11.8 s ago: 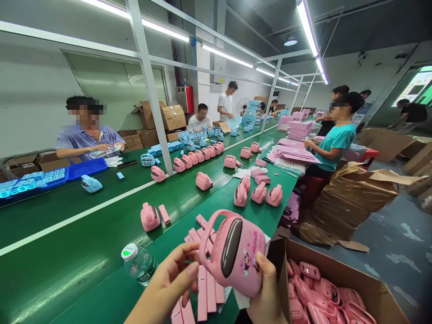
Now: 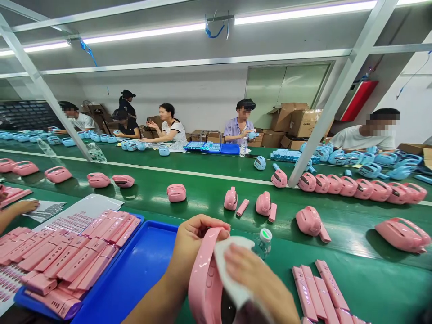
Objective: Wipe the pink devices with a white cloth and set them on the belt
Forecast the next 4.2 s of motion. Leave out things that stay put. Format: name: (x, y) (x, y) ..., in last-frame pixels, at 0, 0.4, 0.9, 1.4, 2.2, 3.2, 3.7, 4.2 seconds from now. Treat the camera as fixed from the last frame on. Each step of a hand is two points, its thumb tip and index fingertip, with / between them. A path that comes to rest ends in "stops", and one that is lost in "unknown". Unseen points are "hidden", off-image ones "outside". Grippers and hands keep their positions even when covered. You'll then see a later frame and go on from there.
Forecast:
pink speaker with handle: (215, 283) (223, 288) (234, 284) (237, 264) (240, 280) (238, 256) (237, 247) (229, 242)
white cloth: (233, 265) (269, 267) (270, 255) (272, 245) (266, 242) (237, 261) (280, 245) (247, 257)
left hand: (233, 234)/(224, 231) (238, 231)/(228, 228) (251, 233)/(244, 218) (246, 296)/(225, 233) (238, 303)/(236, 235) unknown
right hand: (242, 308)/(226, 272) (263, 293)/(249, 259) unknown

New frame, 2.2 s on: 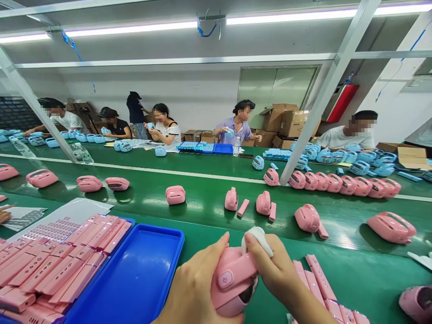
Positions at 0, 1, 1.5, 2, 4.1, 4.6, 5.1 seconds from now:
pink speaker with handle: (233, 281) (231, 257) (230, 247) (222, 243) hidden hidden hidden
pink speaker with handle: (175, 194) (175, 194) (175, 194) (175, 194) (188, 196) (191, 222) (192, 264)
white cloth: (258, 241) (230, 262) (272, 243) (240, 257) (216, 221) (221, 219) (224, 245)
right hand: (247, 231)/(259, 259) (212, 294)/(204, 259) (258, 251)/(259, 226) (234, 273)/(233, 242) (215, 216)/(216, 215) (217, 216)/(212, 220) (211, 264)/(204, 242)

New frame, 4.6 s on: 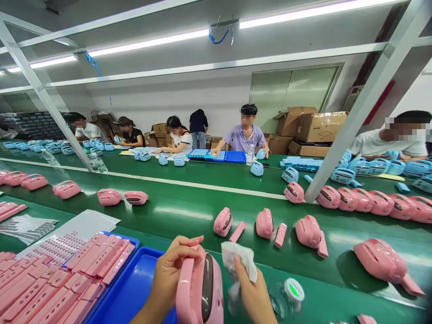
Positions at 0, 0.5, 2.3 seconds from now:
pink speaker with handle: (200, 290) outside outside
white cloth: (239, 262) outside hidden
left hand: (200, 260)/(198, 260) (210, 309)/(203, 303) unknown
right hand: (235, 260)/(227, 259) outside/(219, 322) unknown

